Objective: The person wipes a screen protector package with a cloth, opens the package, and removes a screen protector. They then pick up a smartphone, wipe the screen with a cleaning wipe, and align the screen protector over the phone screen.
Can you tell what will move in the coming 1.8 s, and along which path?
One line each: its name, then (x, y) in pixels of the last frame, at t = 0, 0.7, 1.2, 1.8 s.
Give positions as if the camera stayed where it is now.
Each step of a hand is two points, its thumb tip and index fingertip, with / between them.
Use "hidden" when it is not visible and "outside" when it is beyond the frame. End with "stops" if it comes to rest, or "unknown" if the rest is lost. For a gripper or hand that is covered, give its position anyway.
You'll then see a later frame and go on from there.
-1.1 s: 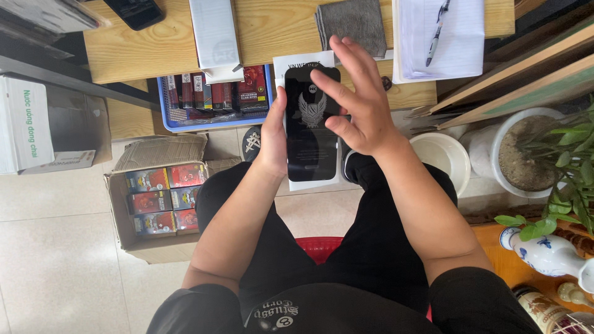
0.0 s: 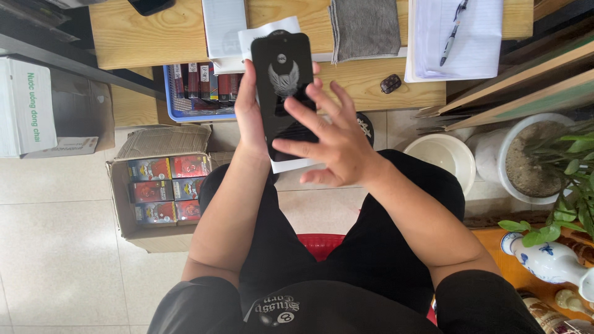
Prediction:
black smartphone with screen protector and white sleeve: (286, 96) (315, 114) (288, 98) (324, 124)
left hand: (248, 66)/(304, 61) (285, 80)/(338, 82) (252, 65)/(305, 57) (307, 87)/(350, 97)
right hand: (305, 186)/(272, 148) (356, 112)/(345, 59) (290, 193)/(263, 160) (349, 120)/(335, 62)

